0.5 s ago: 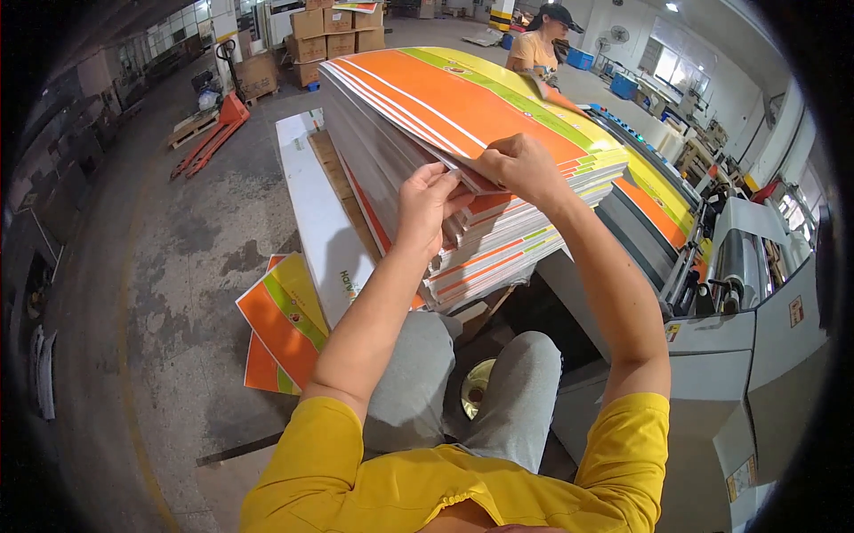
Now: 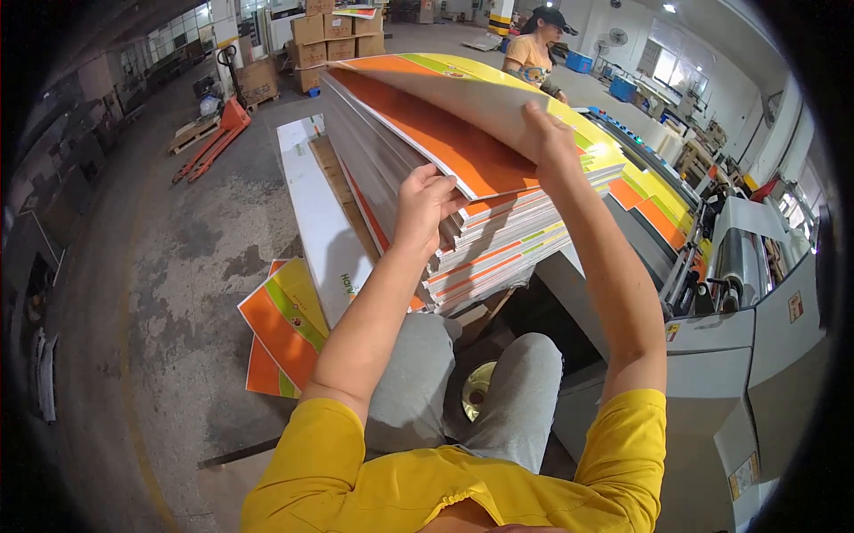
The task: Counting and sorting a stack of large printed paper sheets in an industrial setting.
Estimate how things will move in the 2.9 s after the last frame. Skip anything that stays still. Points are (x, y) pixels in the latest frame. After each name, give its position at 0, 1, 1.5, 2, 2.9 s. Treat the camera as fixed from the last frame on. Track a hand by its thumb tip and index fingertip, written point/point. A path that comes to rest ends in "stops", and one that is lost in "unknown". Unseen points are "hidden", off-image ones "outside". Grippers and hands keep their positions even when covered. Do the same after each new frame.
orange, green and yellow printed sheets: (470, 96) (455, 113) (459, 109) (464, 107) (471, 96)
left hand: (452, 175)/(452, 165) (457, 172)/(463, 166) (463, 168)/(467, 172) (468, 174)/(473, 182) (471, 182)/(476, 177)
right hand: (528, 106)/(509, 115) (478, 167)/(486, 173) (481, 168)/(480, 174) (492, 160)/(497, 139) (512, 114)/(494, 124)

